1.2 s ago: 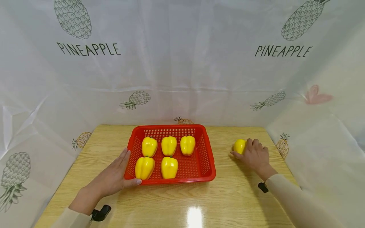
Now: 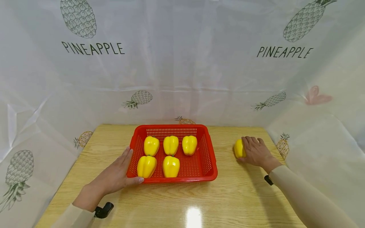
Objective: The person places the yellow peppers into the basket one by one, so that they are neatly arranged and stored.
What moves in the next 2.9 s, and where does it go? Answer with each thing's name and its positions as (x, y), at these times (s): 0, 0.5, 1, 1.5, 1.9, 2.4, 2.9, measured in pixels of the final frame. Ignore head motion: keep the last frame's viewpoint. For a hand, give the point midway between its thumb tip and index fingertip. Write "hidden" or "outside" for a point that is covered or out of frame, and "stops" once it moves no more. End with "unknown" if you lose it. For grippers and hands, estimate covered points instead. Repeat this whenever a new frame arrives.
yellow bell pepper: (240, 148) (240, 145) (235, 135) (207, 139) (192, 157) (190, 162) (190, 163)
right hand: (243, 150) (243, 147) (237, 138) (208, 141) (192, 159) (190, 166) (189, 168)

